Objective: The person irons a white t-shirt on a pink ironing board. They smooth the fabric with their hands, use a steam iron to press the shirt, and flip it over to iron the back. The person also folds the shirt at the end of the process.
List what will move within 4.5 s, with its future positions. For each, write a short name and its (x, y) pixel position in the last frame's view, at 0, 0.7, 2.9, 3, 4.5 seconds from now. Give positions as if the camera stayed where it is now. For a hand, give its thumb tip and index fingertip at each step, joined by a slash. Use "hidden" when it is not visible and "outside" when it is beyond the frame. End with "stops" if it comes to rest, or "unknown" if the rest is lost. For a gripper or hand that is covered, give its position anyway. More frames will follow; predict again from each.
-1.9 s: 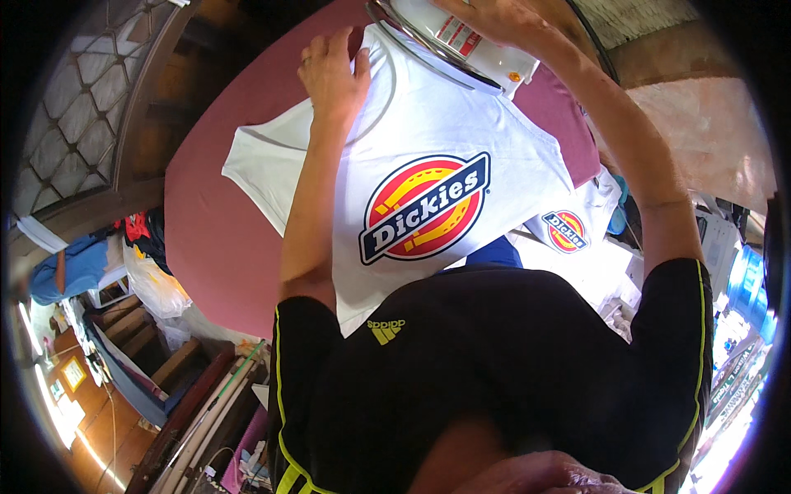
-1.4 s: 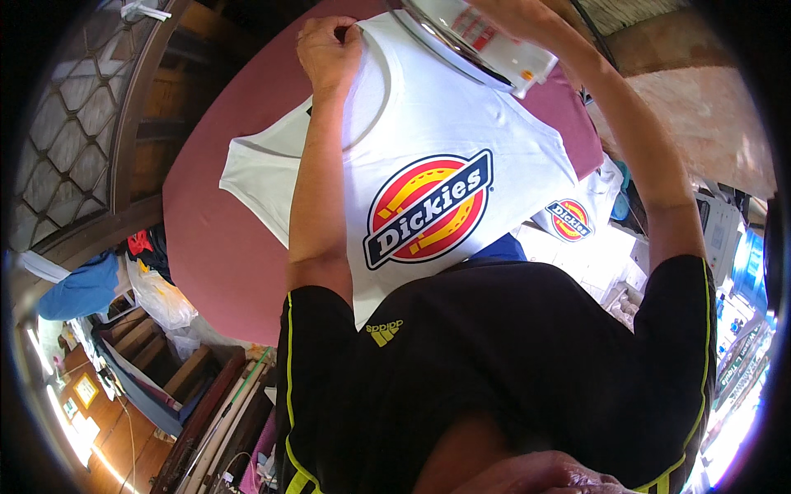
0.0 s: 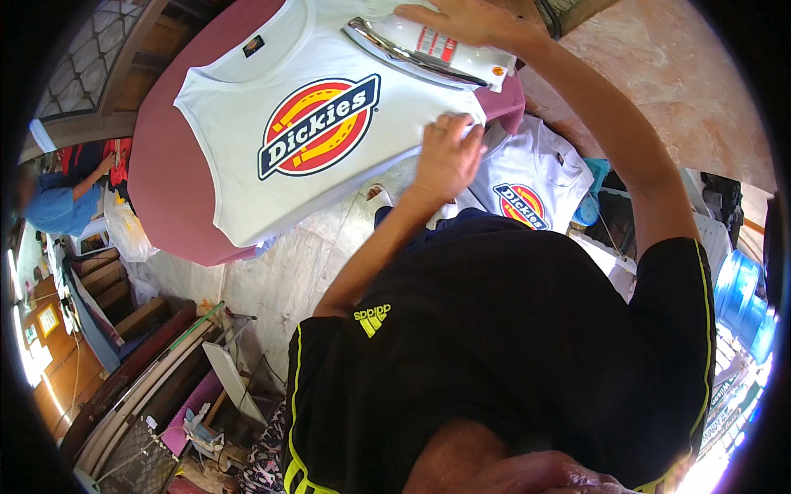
white and chrome iron: (430, 49) (414, 42) (239, 78) (236, 79) (200, 127)
white Dickies tank top: (321, 123) (325, 128) (292, 128) (292, 128) (288, 135)
left hand: (482, 149)/(482, 130) (481, 131)/(486, 130) (206, 114)/(188, 103) (202, 106)/(186, 94) (192, 97)/(195, 99)
right hand: (403, 13)/(415, 6) (386, 6)/outside (246, 72)/(250, 56) (240, 76)/(245, 59) (181, 99)/(200, 101)

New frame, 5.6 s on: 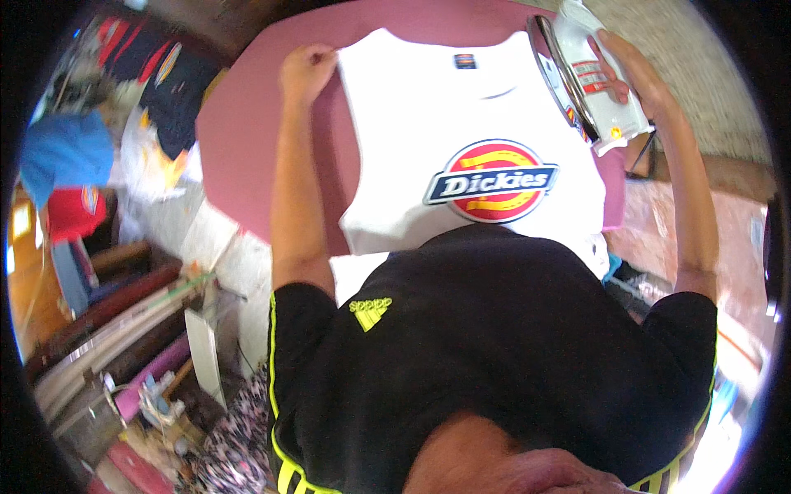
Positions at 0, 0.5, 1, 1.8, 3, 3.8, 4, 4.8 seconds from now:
white and chrome iron: (591, 80) (683, 167) (647, 127) (617, 74) stops
white Dickies tank top: (489, 177) (568, 167) (568, 167) (505, 189) (571, 262) (547, 231) (543, 232) (536, 241)
left hand: (336, 54)/(330, 52) (523, 136)/(527, 100) (428, 166)/(407, 141) (351, 239)/(347, 242) (537, 161)/(538, 157) (495, 191)/(495, 186) (498, 196)/(488, 187) (519, 233)/(517, 231)
right hand: (600, 37)/(599, 57) (683, 139)/(676, 148) (654, 114)/(645, 114) (590, 198)/(598, 196) (632, 307)/(634, 302) (570, 292)/(571, 290) (567, 293)/(571, 293) (560, 283)/(544, 273)

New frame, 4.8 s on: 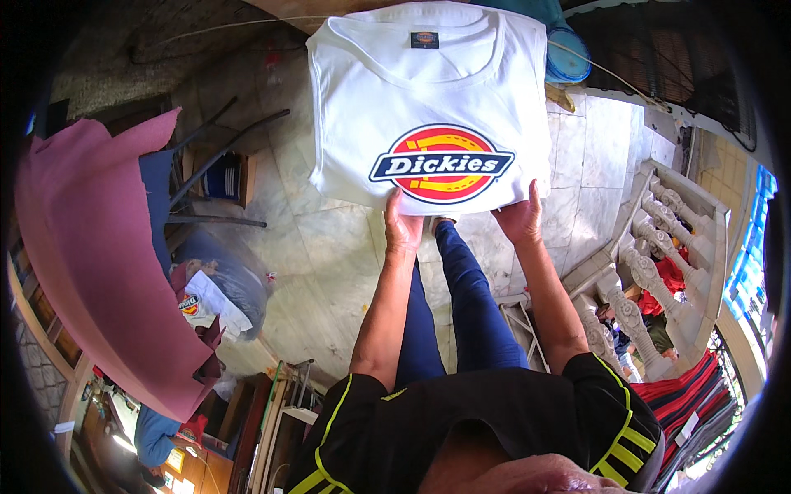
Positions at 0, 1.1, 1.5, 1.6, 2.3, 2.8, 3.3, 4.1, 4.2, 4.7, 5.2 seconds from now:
white Dickies tank top: (440, 158) (413, 160) (413, 160) (413, 160) (413, 160) (413, 160) (413, 160) (413, 160) (413, 160) (413, 160) hidden
white Dickies tank top: (210, 304) (210, 304) (210, 304) (210, 304) (201, 346) (201, 344) (268, 462) hidden outside (138, 409) (136, 382)
left hand: (394, 189)/(402, 171) (395, 198)/(344, 201) (372, 211)/(345, 207) (354, 234)/(336, 233) (239, 317)/(238, 318) (229, 317)/(231, 313) (249, 488)/(241, 481) unknown
right hand: (537, 178)/(505, 171) (440, 27)/outside (474, 17)/outside (462, 36)/(461, 12) (162, 397)/(157, 393) (190, 448)/(183, 429) (257, 428)/(242, 423) unknown

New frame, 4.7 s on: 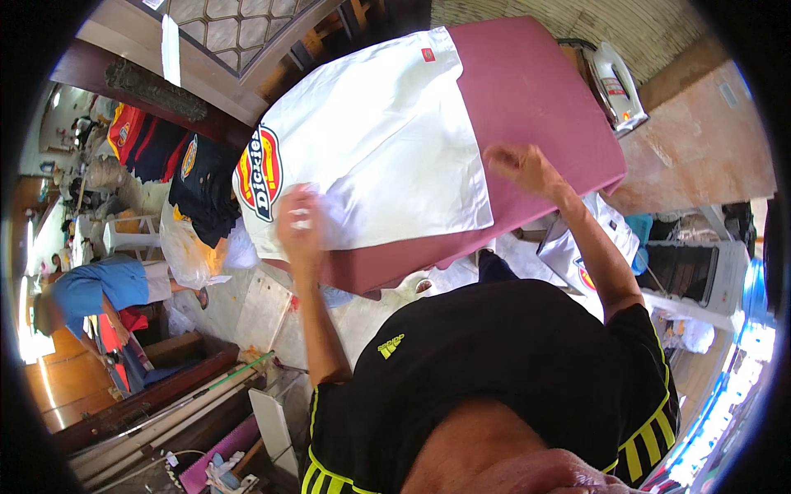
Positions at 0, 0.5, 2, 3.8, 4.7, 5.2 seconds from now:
white Dickies tank top: (365, 154) (349, 155) (296, 404) (414, 384) (448, 148) (478, 130)
left hand: (315, 203)/(307, 189) (473, 202)/(468, 190) outside (472, 492)/outside (569, 195)/(571, 155) (586, 177)/(574, 140)
right hand: (490, 163)/(487, 152) (446, 51)/(436, 46) (208, 288)/(205, 295) unknown

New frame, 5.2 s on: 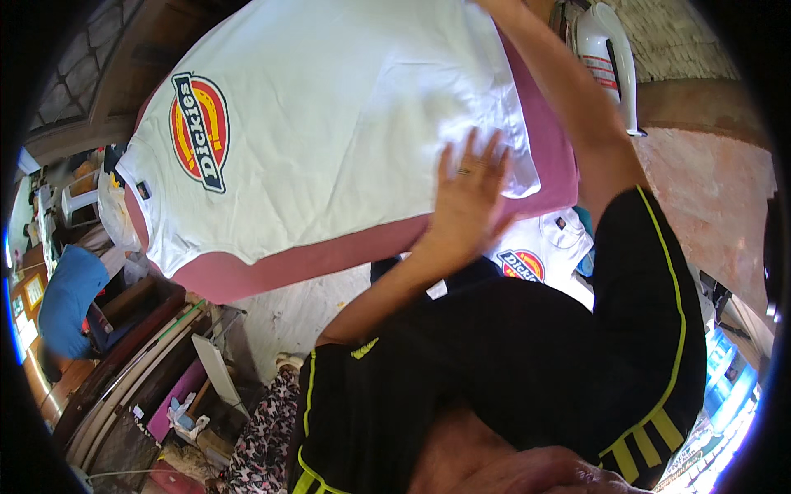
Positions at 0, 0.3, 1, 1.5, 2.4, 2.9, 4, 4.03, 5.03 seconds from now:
white Dickies tank top: (328, 130) (311, 140) (290, 127) (310, 108) (336, 109) (329, 128) (302, 126) stops
left hand: (508, 200)/(501, 145) (351, 194)/(307, 162) (199, 243)/(191, 248) (166, 238)/(164, 244) (434, 229)/(456, 169) (497, 214)/(514, 192) (253, 219)/(221, 209) (238, 215)/(207, 209) (431, 181)/(407, 120)
right hand: outside (453, 71)/(453, 38) (477, 57)/(474, 21) (483, 62)/(478, 23) outside outside (349, 165)/(323, 126) (341, 162)/(314, 124) outside

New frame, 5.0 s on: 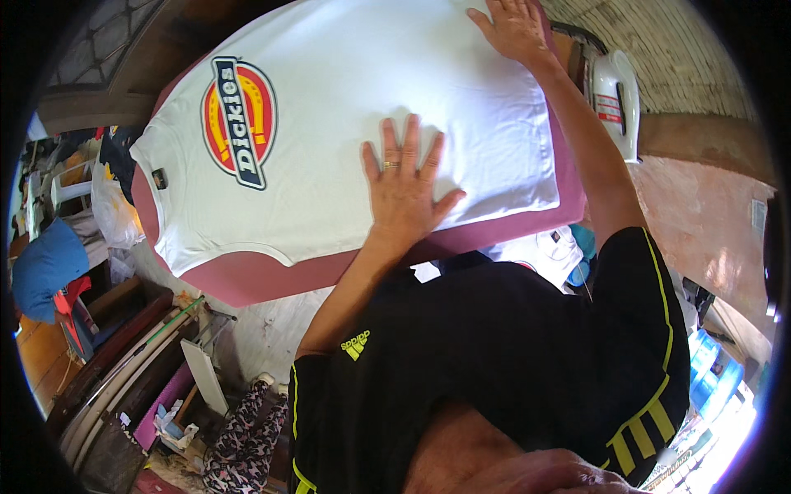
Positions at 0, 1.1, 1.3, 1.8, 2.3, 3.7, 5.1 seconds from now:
white and chrome iron: (614, 106) (439, 167) (374, 101) (385, 97) (459, 10) (403, 104) (358, 198)
left hand: (460, 194)/(444, 137) (293, 185)/(243, 178) (294, 193)/(243, 186) (297, 198)/(253, 185) (292, 196)/(248, 184) (268, 194)/(226, 190) (227, 227)/(197, 222)
right hand: (474, 17)/outside (454, 167)/(456, 134) (380, 87)/(390, 52) (389, 78)/(408, 56) outside (380, 80)/(395, 53) (368, 198)/(367, 172)

